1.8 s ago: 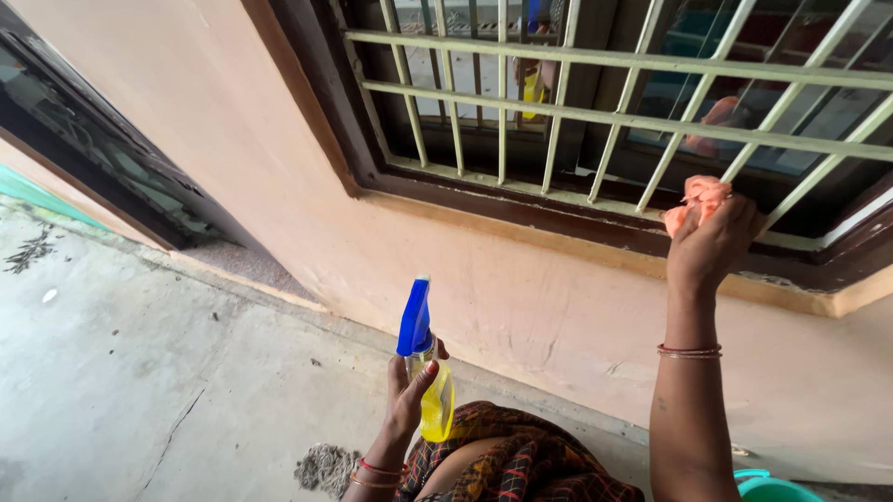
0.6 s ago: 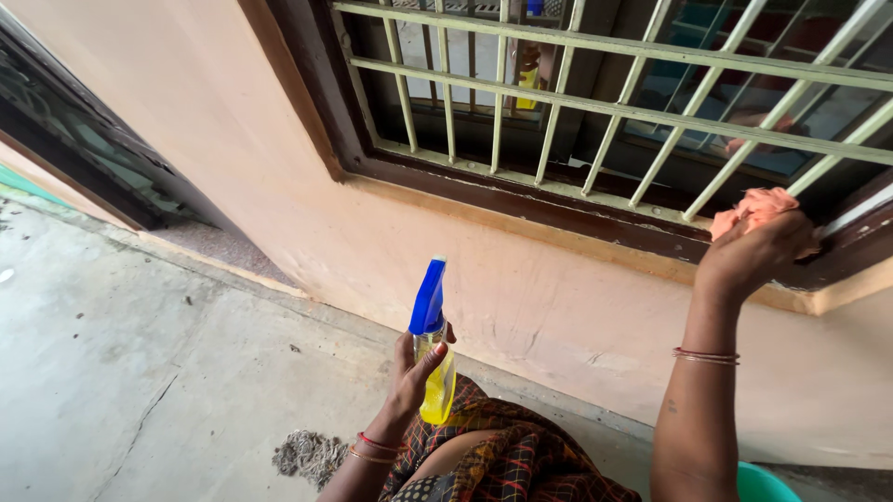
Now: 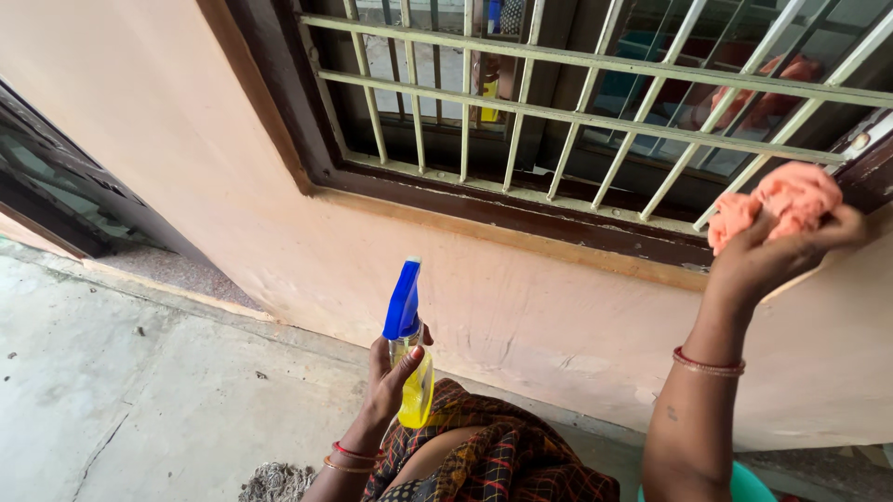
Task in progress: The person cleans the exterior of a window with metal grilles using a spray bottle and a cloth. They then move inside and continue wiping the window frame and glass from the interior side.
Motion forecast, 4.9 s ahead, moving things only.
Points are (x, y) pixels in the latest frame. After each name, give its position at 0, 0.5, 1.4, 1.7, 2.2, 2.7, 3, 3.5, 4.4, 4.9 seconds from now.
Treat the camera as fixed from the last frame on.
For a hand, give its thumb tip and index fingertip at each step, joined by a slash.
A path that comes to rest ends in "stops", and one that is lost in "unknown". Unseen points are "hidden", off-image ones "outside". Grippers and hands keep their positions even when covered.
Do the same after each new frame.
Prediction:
spray bottle with blue nozzle and yellow liquid: (409, 349) (410, 356) (394, 362) (387, 356) (404, 347) (401, 362) (397, 359) (408, 349) (393, 338) (347, 317)
orange cloth: (779, 204) (720, 210) (717, 220) (695, 166) (668, 194) (654, 214) (650, 197) (612, 163) (592, 204) (576, 154)
left hand: (421, 350)/(424, 334) (423, 357)/(426, 341) (400, 359)/(411, 346) (396, 355)/(404, 342) (415, 343)/(420, 331) (409, 359)/(417, 344) (407, 361)/(415, 345) (417, 348)/(421, 335) (400, 337)/(410, 326) (354, 311)/(365, 304)
right hand: (773, 205)/(831, 195) (707, 214)/(752, 197) (705, 223)/(747, 206) (690, 173)/(744, 159) (656, 198)/(686, 179) (637, 224)/(666, 205) (641, 209)/(664, 192) (601, 170)/(631, 152) (585, 213)/(604, 198) (565, 161)/(605, 139)

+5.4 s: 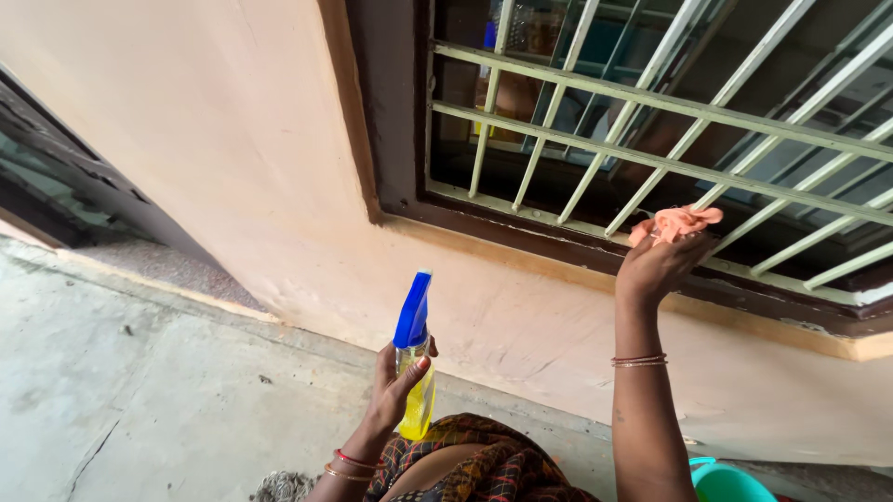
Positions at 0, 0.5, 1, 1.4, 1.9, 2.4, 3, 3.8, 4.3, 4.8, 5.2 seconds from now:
spray bottle with blue nozzle and yellow liquid: (413, 360) (389, 374) (378, 376) (402, 371) (393, 373) (375, 376) (382, 371) (349, 391) (332, 398) stops
orange cloth: (675, 226) (661, 247) (648, 190) (634, 214) (622, 228) (610, 181) (580, 201) (547, 208) (539, 188) (545, 191) (549, 203)
left hand: (429, 359)/(432, 347) (404, 377)/(408, 357) (392, 379)/(398, 359) (416, 373)/(420, 352) (408, 377)/(414, 356) (391, 379)/(396, 358) (394, 375)/(399, 360) (360, 394)/(368, 372) (340, 405)/(349, 380) (345, 398)/(350, 369) (344, 404)/(347, 369)
right hand: (651, 231)/(708, 231) (655, 264)/(682, 243) (645, 193)/(676, 176) (619, 211)/(655, 203) (615, 228)/(635, 222) (609, 186)/(646, 171) (546, 203)/(593, 185) (540, 225)/(556, 197) (523, 193)/(542, 171) (515, 188)/(535, 190) (513, 208)/(533, 191)

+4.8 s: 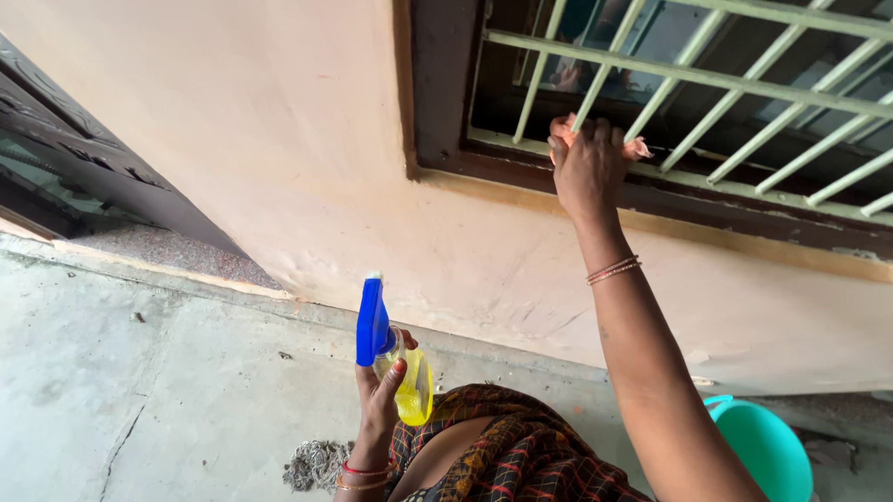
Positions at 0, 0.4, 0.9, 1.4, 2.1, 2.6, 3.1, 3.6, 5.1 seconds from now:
spray bottle with blue nozzle and yellow liquid: (391, 356) (394, 359) (405, 333) (413, 331) (392, 347) (383, 347) (391, 343) (384, 351) (383, 355)
orange cloth: (586, 137) (594, 149) (596, 111) (573, 120) (565, 158) (596, 88) (589, 113) (576, 140) (521, 140)
left hand: (404, 361)/(401, 333) (405, 367)/(399, 334) (416, 334)/(417, 312) (425, 334)/(427, 315) (405, 350)/(406, 324) (396, 353)/(398, 327) (405, 356)/(406, 334) (398, 365)/(399, 339) (397, 366)/(398, 339)
right hand: (554, 137)/(574, 137) (553, 158)/(576, 137) (577, 118)/(609, 96) (553, 127)/(586, 108) (565, 176)/(567, 154) (582, 83)/(614, 66) (578, 116)/(580, 107) (571, 139)/(570, 135) (530, 155)/(537, 127)

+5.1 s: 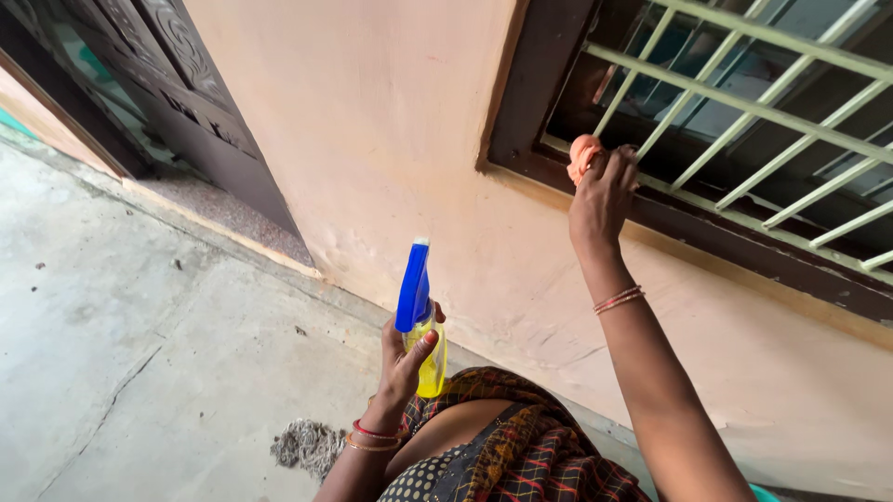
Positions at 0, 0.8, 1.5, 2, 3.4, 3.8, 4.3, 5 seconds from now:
spray bottle with blue nozzle and yellow liquid: (421, 323) (402, 331) (408, 333) (421, 324) (424, 308) (436, 307) (471, 312) (517, 332)
orange cloth: (587, 159) (548, 143) (550, 143) (611, 156) (696, 214) (801, 256) (670, 211) outside
left hand: (434, 334)/(436, 314) (415, 339)/(417, 322) (423, 342)/(424, 324) (435, 329)/(437, 312) (437, 319)/(436, 299) (449, 317)/(451, 302) (484, 321)/(485, 304) (528, 338)/(517, 312)
right hand: (593, 175)/(606, 149) (537, 152)/(556, 116) (548, 155)/(551, 144) (621, 176)/(619, 155) (691, 221)/(684, 218) (777, 282)/(777, 264) (648, 237)/(653, 211) (876, 330)/(883, 313)

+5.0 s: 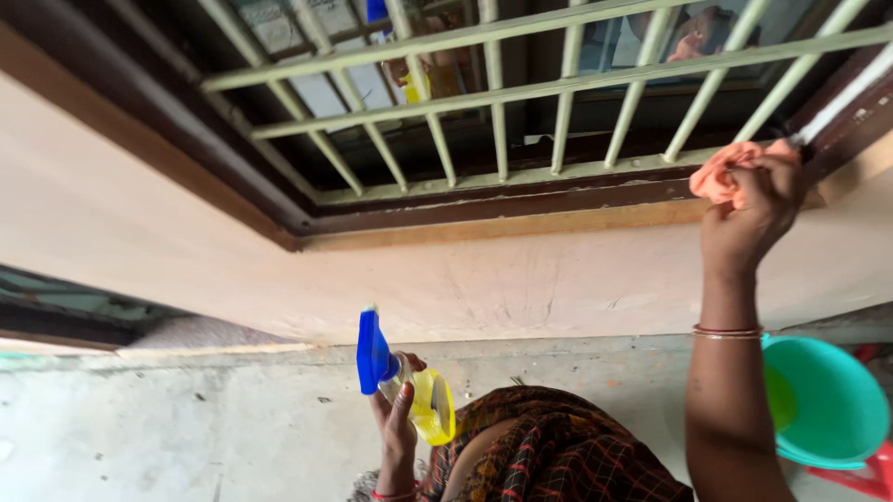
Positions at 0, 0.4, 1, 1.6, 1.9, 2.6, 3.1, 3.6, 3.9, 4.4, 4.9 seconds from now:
spray bottle with blue nozzle and yellow liquid: (402, 379) (409, 399) (446, 386) (460, 381) (459, 402) (454, 390) (467, 381) (454, 418) (448, 411) (450, 388) (453, 420)
orange cloth: (739, 169) (655, 184) (747, 128) (729, 135) (738, 143) (659, 128) (651, 120) (668, 162) (612, 159) (604, 144) (606, 153)
left hand: (410, 384)/(401, 356) (416, 399)/(406, 371) (453, 390)/(446, 363) (470, 389)/(460, 361) (469, 407)/(458, 377) (467, 393)/(456, 369) (482, 386)/(472, 362) (466, 420)/(455, 394) (458, 412)/(446, 387) (460, 392)/(449, 367) (462, 421)/(449, 394)
right hand: (732, 199)/(727, 181) (639, 207)/(648, 184) (723, 162)/(769, 117) (702, 141)/(715, 136) (708, 154)/(736, 128) (639, 135)/(651, 120) (635, 129)/(652, 109) (650, 183)/(673, 146) (583, 170)/(617, 141) (588, 141)/(601, 150) (588, 162)/(605, 146)

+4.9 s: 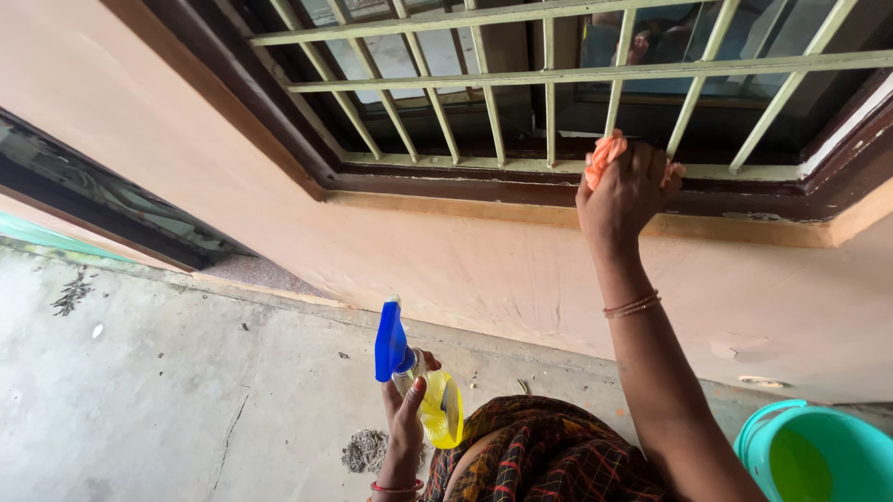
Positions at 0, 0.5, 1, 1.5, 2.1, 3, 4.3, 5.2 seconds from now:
spray bottle with blue nozzle and yellow liquid: (416, 378) (412, 376) (424, 349) (477, 293) (544, 220) (673, 227) (672, 350) (586, 314)
orange cloth: (613, 159) (558, 164) (553, 147) (557, 156) (577, 162) (591, 140) (486, 141) (509, 159)
left hand: (422, 379)/(420, 356) (418, 374)/(419, 355) (433, 351)/(428, 328) (485, 302)/(493, 276) (551, 200)/(559, 180) (608, 192)/(590, 140) (480, 167)/(471, 140) (510, 191)/(509, 155)
right hand: (594, 165)/(611, 151) (554, 171)/(564, 160) (542, 145)/(554, 145) (551, 170)/(578, 100) (581, 226)/(598, 190) (629, 283)/(644, 224) (627, 394)/(651, 318) (552, 354)/(563, 299)

